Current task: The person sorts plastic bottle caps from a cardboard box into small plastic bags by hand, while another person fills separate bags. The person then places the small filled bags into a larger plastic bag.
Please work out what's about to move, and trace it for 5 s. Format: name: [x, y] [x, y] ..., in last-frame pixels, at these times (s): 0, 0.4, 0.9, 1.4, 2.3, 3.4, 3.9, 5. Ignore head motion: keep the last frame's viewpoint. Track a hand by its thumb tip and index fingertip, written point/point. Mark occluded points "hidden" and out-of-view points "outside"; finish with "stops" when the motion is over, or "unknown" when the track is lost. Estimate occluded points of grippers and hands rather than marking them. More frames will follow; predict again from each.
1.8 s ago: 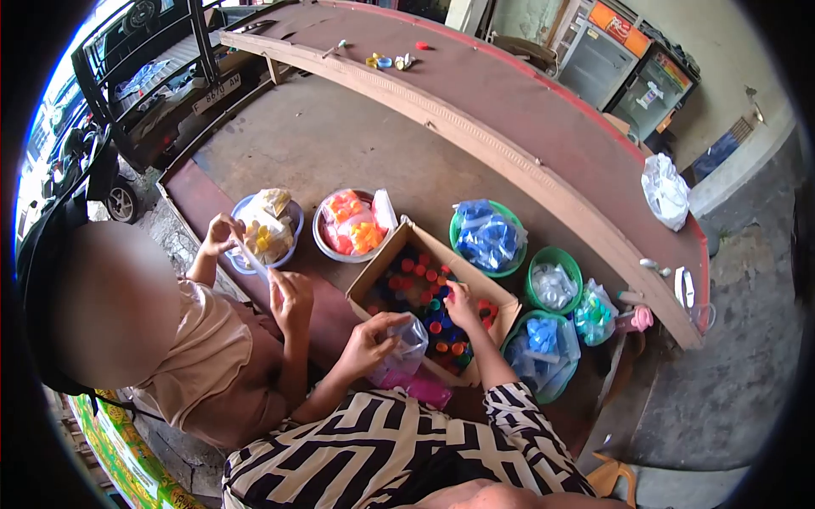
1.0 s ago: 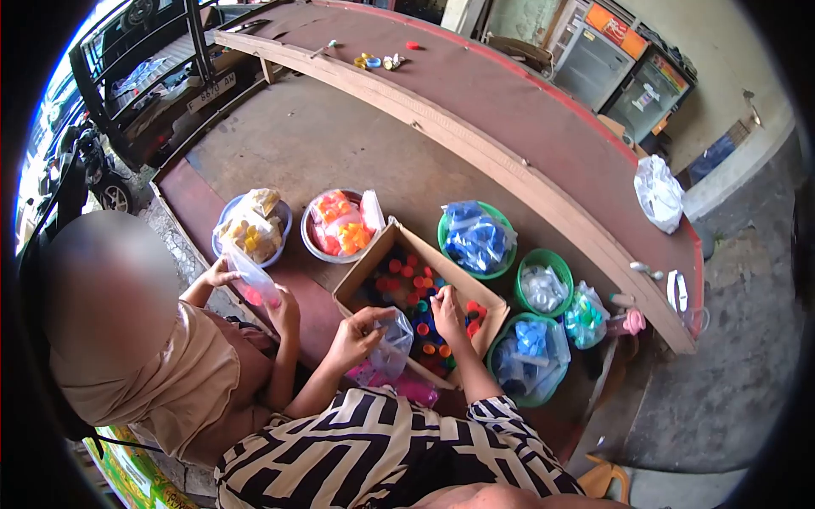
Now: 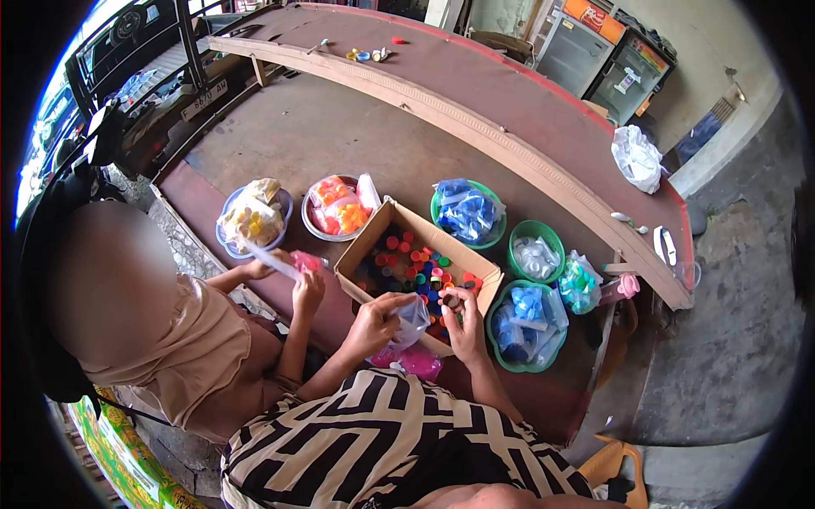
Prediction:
small clear plastic bag: [407, 326] [407, 333] [425, 367] [399, 384] [391, 351] [455, 344] [440, 361] [431, 377]
left hand: [392, 314]/[415, 292] [391, 322]/[413, 298] [405, 355]/[429, 341] [372, 378]/[391, 359] [368, 343]/[386, 324] [461, 334]/[463, 302] [437, 367]/[442, 340] [412, 385]/[421, 359]
right hand: [444, 304]/[448, 288] [415, 335]/[421, 313] [441, 373]/[445, 364] [462, 316]/[462, 310] [433, 301]/[435, 291] [441, 383]/[428, 355] [449, 379]/[445, 363] [390, 289]/[383, 283]

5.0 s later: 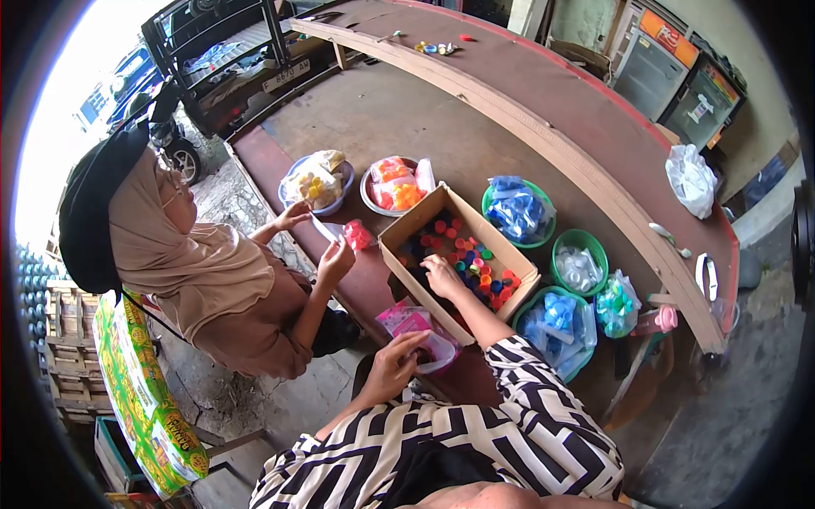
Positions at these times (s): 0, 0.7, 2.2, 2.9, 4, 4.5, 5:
right hand: [427, 269]/[421, 262] [449, 274]/[450, 264] [467, 309]/[465, 301] [424, 242]/[422, 233] [466, 252]/[469, 243] [454, 339]/[454, 323] [458, 322]/[458, 319]

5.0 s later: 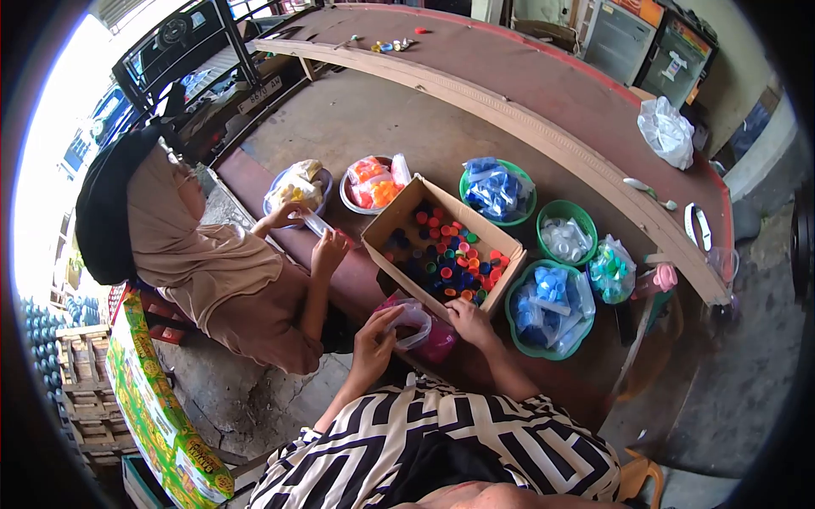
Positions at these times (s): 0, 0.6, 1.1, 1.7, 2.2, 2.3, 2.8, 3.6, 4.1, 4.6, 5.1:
small clear plastic bag: [410, 327] [402, 336] [409, 345] [427, 348] [443, 340] [449, 340] [447, 337] [470, 333] [466, 321] [461, 335] [463, 336]
left hand: [393, 329]/[402, 303] [383, 336]/[392, 313] [390, 345]/[401, 323] [410, 346]/[424, 325] [420, 340]/[434, 318] [428, 341]/[442, 322] [433, 363]/[423, 299] [441, 373]/[452, 350] [438, 354]/[448, 338] [442, 362]/[449, 346] [449, 369]/[453, 348]
right hand: [449, 307]/[449, 304] [431, 297]/[431, 294] [458, 302]/[466, 292] [469, 311]/[468, 298] [447, 348]/[447, 326] [446, 346]/[446, 332] [462, 340]/[464, 335] [497, 324]/[490, 315] [500, 313]/[495, 304] [481, 325]/[482, 323] [482, 329]/[483, 325]

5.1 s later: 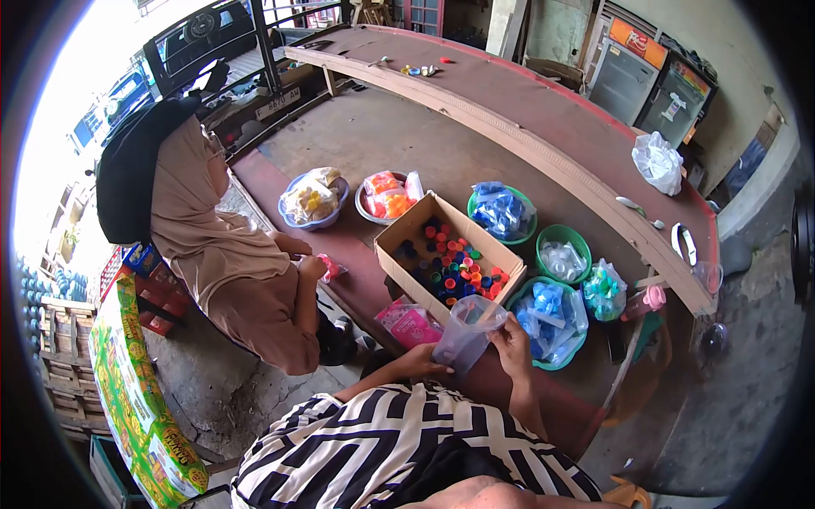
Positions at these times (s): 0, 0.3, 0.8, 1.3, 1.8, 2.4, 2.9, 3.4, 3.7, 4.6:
small clear plastic bag: [467, 335] [468, 337] [471, 339] [462, 334] [441, 339] [446, 336] [446, 316] [433, 324] [424, 321] [438, 308]
left hand: [451, 369]/[454, 350] [451, 370]/[456, 357] [453, 369]/[456, 358] [451, 358]/[454, 334] [427, 321]/[427, 304] [430, 330]/[445, 322] [431, 301]/[448, 287] [413, 311]/[430, 299] [406, 314]/[420, 302] [421, 301]/[433, 288]
right hand: [487, 326]/[488, 322] [488, 327]/[489, 324] [489, 327]/[489, 323] [481, 328]/[480, 323] [457, 333]/[460, 327] [467, 331]/[470, 325] [486, 302]/[484, 294] [467, 290]/[466, 277] [446, 276]/[444, 269] [435, 267]/[437, 264]

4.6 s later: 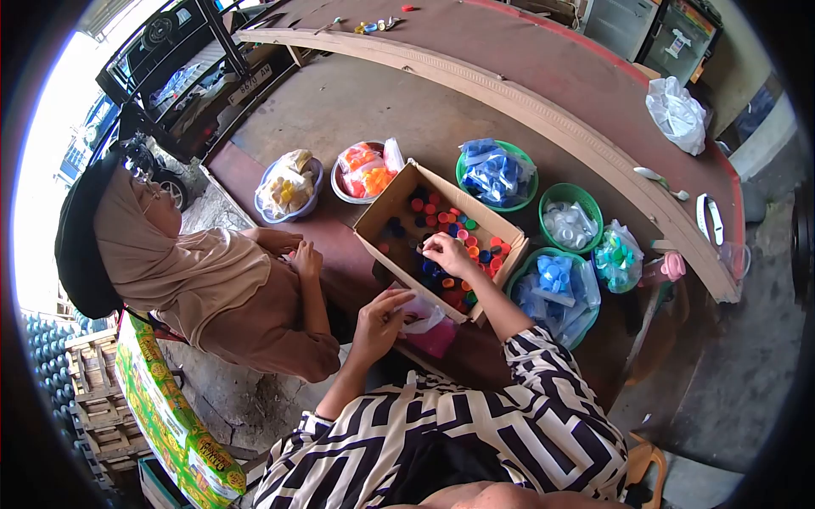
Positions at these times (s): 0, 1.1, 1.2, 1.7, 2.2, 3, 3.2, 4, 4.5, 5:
small clear plastic bag: [422, 316] [413, 314] [412, 314] [413, 309] [418, 316] [433, 308] [438, 320] [434, 363] [437, 345] [454, 349]
brown bottle cap: hidden hidden hidden hidden hidden [455, 274] [428, 318] hidden hidden hidden
left hand: [401, 310]/[414, 293] [396, 308]/[408, 290] [394, 307]/[407, 289] [392, 304]/[405, 287] [395, 312]/[412, 295] [412, 305]/[425, 284] [418, 310]/[430, 288] [413, 353]/[432, 341] [418, 342]/[433, 322] [438, 344]/[453, 326]
right hand: [423, 250]/[426, 246] [453, 275]/[439, 267] [462, 256]/[450, 246] [456, 256]/[448, 252] [423, 256]/[419, 254] [465, 270]/[456, 263] [454, 285]/[448, 274] [428, 266]/[431, 259] [443, 264]/[445, 261] [463, 357]/[463, 348]

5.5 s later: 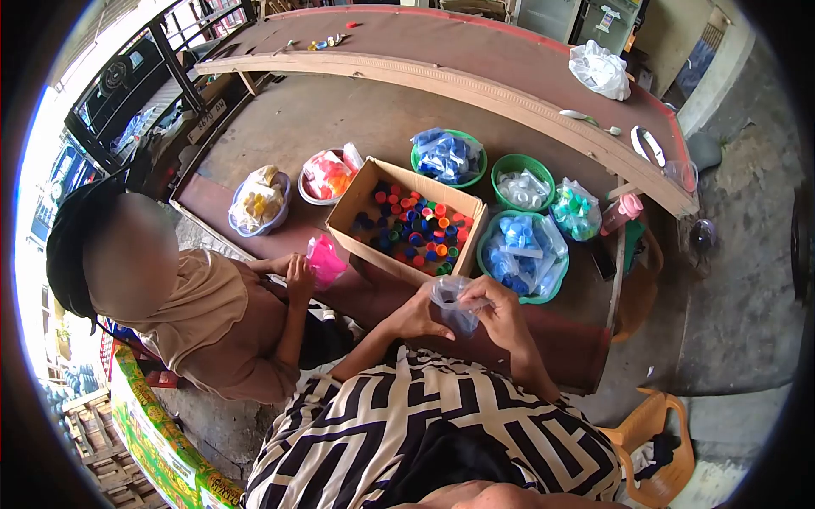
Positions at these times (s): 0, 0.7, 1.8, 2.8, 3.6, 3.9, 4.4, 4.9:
small clear plastic bag: [455, 305] [482, 321] [469, 314] [471, 331] [473, 332] [475, 330] [467, 321] [476, 322]
left hand: [453, 332]/[454, 276] [450, 346]/[450, 326] [453, 316]/[451, 303] [453, 336]/[450, 346] [455, 334]/[455, 325] [462, 323]/[458, 320] [462, 311]/[457, 301] [471, 335]/[479, 303]
right hand: [465, 303]/[467, 296] [507, 296]/[521, 281] [484, 312]/[479, 307] [466, 363]/[474, 329] [481, 339]/[481, 336] [487, 329]/[494, 320] [473, 336]/[471, 312] [474, 330]/[479, 315]

